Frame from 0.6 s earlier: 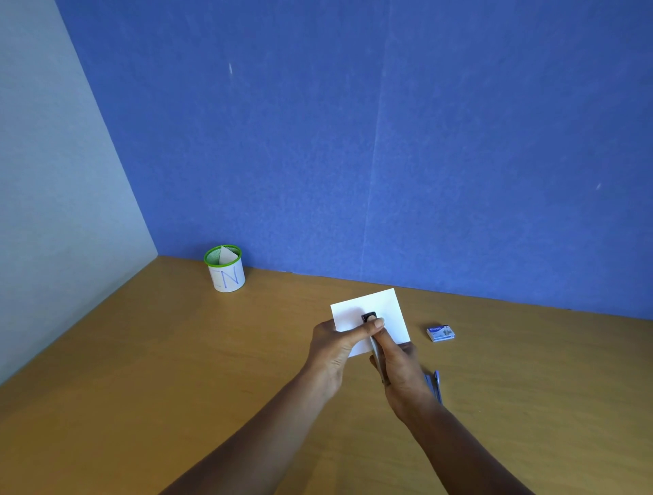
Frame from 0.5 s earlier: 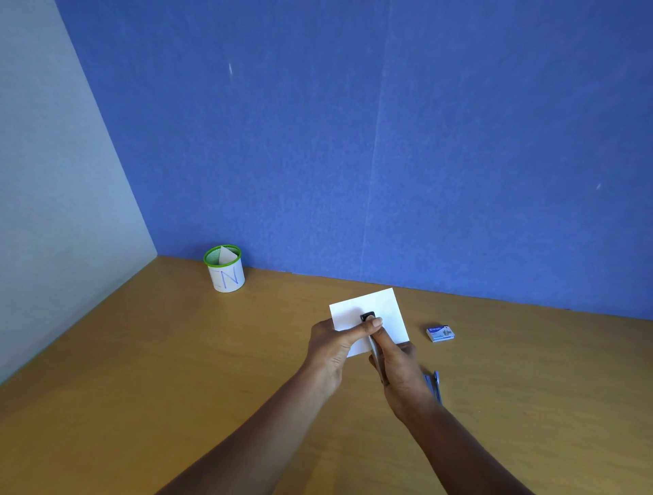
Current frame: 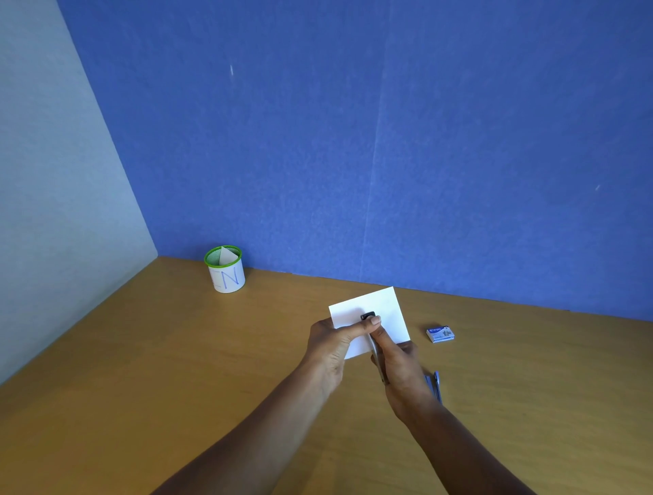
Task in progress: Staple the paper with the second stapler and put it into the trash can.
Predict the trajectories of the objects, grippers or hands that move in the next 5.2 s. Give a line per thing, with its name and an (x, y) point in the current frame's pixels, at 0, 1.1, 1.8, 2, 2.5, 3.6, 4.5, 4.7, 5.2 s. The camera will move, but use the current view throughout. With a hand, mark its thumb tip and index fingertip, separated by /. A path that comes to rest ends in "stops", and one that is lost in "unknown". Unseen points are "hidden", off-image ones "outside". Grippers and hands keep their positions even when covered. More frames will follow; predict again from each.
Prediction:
white paper sheet: (368, 320) (343, 323) (323, 341) (319, 341) (319, 339) (379, 234) (373, 217) (387, 225) (400, 237)
black-tipped metal stapler: (375, 345) (376, 353) (395, 382) (395, 385) (395, 393) stops
left hand: (381, 324)/(370, 313) (332, 308)/(334, 311) (325, 339)/(319, 331) (321, 339)/(314, 331) (313, 337)/(313, 328) (361, 225)/(376, 218) (340, 203)/(377, 213) (364, 241)/(378, 217) (358, 252)/(351, 231)
right hand: (368, 319)/(358, 324) (378, 324)/(359, 332) (397, 392)/(403, 382) (400, 395)/(405, 383) (385, 375)/(398, 369) (389, 226)/(404, 211) (372, 233)/(360, 216) (382, 231)/(368, 233) (391, 240)/(392, 232)

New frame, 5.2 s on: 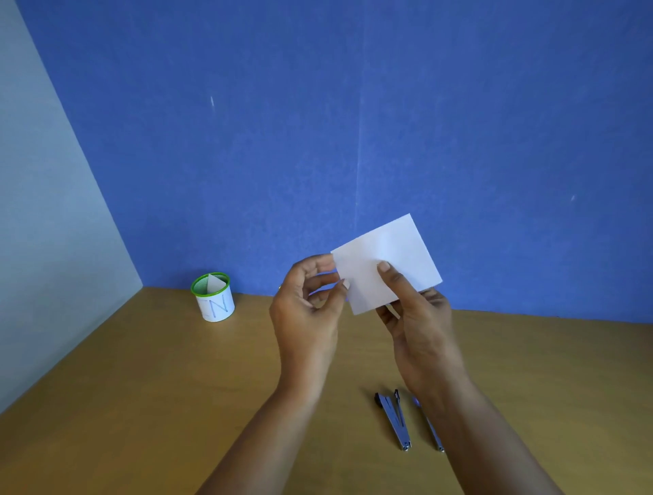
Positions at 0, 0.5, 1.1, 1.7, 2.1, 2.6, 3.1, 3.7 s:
white paper sheet: (387, 263) (378, 271) (314, 289) (259, 327) (235, 297) (205, 265) (210, 281) (209, 281)
left hand: (345, 279)/(337, 260) (346, 277)/(325, 256) (283, 288)/(273, 270) (224, 338)/(222, 326) (187, 348)/(189, 345) (189, 352)/(180, 350) stops
right hand: (378, 266)/(378, 259) (374, 271)/(374, 263) (334, 287)/(334, 271) (282, 323)/(270, 311) (262, 283)/(242, 282) (225, 254)/(212, 253) (223, 273)/(219, 274) (218, 287)/(217, 284)

